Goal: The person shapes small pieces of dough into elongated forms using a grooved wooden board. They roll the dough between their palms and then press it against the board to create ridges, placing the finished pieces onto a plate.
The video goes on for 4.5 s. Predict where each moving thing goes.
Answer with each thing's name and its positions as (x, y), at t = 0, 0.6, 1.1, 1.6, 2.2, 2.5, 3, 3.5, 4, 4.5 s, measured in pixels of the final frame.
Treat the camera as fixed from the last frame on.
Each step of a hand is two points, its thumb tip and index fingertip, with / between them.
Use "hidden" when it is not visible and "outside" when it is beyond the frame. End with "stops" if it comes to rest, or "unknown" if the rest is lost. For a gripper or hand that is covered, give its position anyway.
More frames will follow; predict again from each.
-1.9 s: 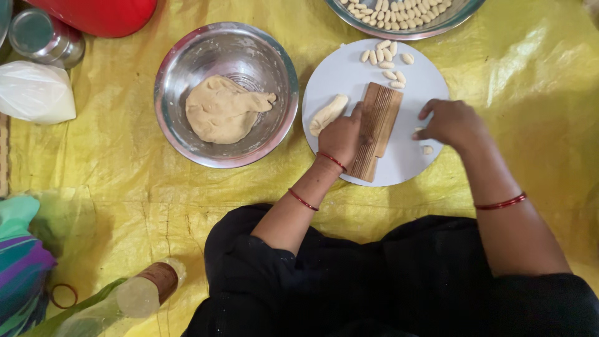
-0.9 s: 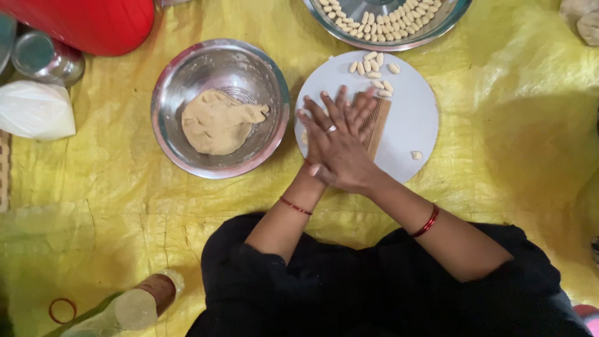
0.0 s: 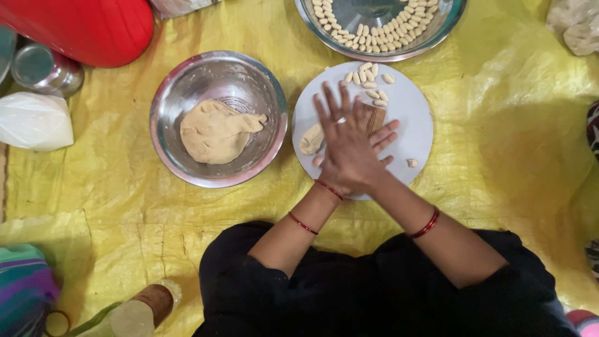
small dough piece: hidden hidden (341, 158) (367, 139) (367, 136) (382, 86) stops
left hand: (331, 122)/(362, 104) (327, 125)/(362, 136) (303, 109)/(356, 92) (361, 152)/(348, 122) (353, 162)/(347, 127) (354, 163)/(347, 128) (354, 165)/(347, 127) (364, 139)/(359, 127) (356, 135)/(376, 112) (359, 133)/(380, 114)
right hand: (313, 132)/(347, 93) (303, 168)/(302, 137) (345, 156)/(341, 135) (365, 142)/(378, 133) (367, 135)/(379, 115) (373, 118)/(385, 105) (392, 111)/(401, 103) (395, 167)/(402, 158) (324, 170)/(322, 115) (323, 159)/(337, 91)

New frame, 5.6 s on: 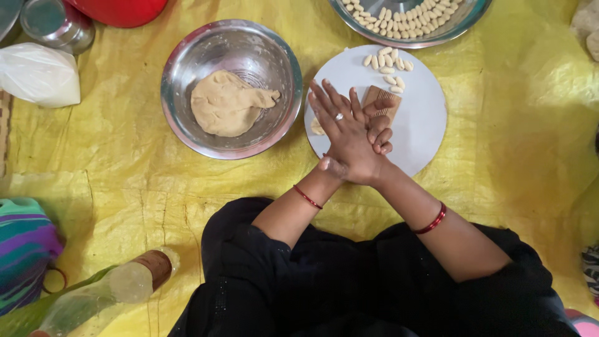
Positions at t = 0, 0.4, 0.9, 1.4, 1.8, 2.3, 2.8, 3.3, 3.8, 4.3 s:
small dough piece: hidden (358, 142) (364, 130) (369, 121) (374, 112) (379, 109) (411, 64) hidden hidden hidden
left hand: (349, 104)/(391, 106) (332, 89)/(389, 83) (339, 84)/(359, 75) (359, 136)/(356, 114) (359, 135)/(356, 115) (355, 119)/(359, 107) (363, 105)/(366, 94) (356, 105)/(361, 92) (357, 103)/(361, 85) (357, 102)/(361, 87)
right hand: (320, 157)/(315, 97) (384, 89)/(357, 78) (366, 124)/(372, 114) (366, 126)/(375, 112) (373, 110)/(390, 86) (378, 117)/(386, 105) (411, 64)/(419, 60) (384, 10)/(378, 11) (391, 13)/(376, 16) (415, 64)/(420, 56)

